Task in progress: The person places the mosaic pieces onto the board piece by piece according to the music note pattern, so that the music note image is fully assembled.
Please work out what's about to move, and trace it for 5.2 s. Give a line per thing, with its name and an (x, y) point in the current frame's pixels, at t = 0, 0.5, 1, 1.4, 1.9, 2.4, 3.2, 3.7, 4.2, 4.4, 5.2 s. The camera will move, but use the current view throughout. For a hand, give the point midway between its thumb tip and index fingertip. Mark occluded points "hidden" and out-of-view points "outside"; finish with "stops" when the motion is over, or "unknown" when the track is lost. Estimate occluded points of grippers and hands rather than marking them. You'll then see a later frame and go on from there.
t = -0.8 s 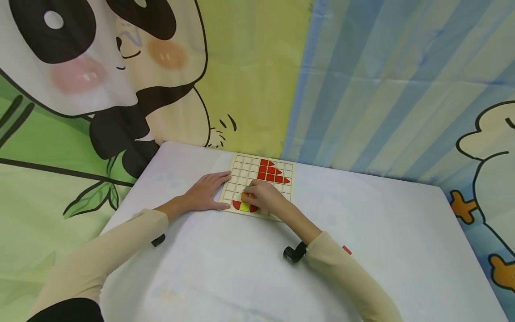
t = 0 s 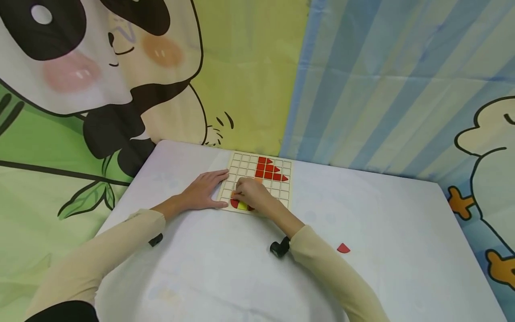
red quarter-circle mosaic piece: (344, 249) (344, 249) (344, 249) (342, 250) (337, 245) (334, 242) (321, 226) (312, 220) (271, 200) (257, 192) (256, 188)
right hand: (231, 198) (248, 197) (333, 233) (339, 243) (341, 246) (334, 247) (322, 230) (309, 225) (265, 207) (250, 199) (253, 192)

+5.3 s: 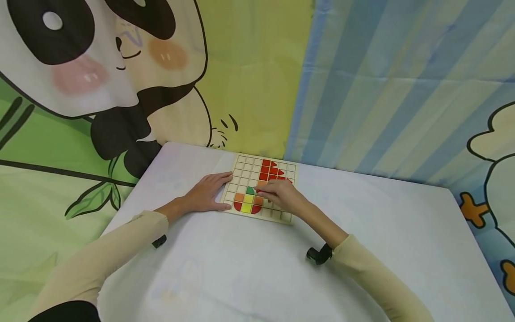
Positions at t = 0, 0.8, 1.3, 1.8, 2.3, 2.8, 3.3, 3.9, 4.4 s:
red quarter-circle mosaic piece: (258, 191) (255, 189) (253, 185) (242, 185) (240, 189) stops
right hand: (256, 194) (252, 188) (250, 183) (240, 184) (237, 189) stops

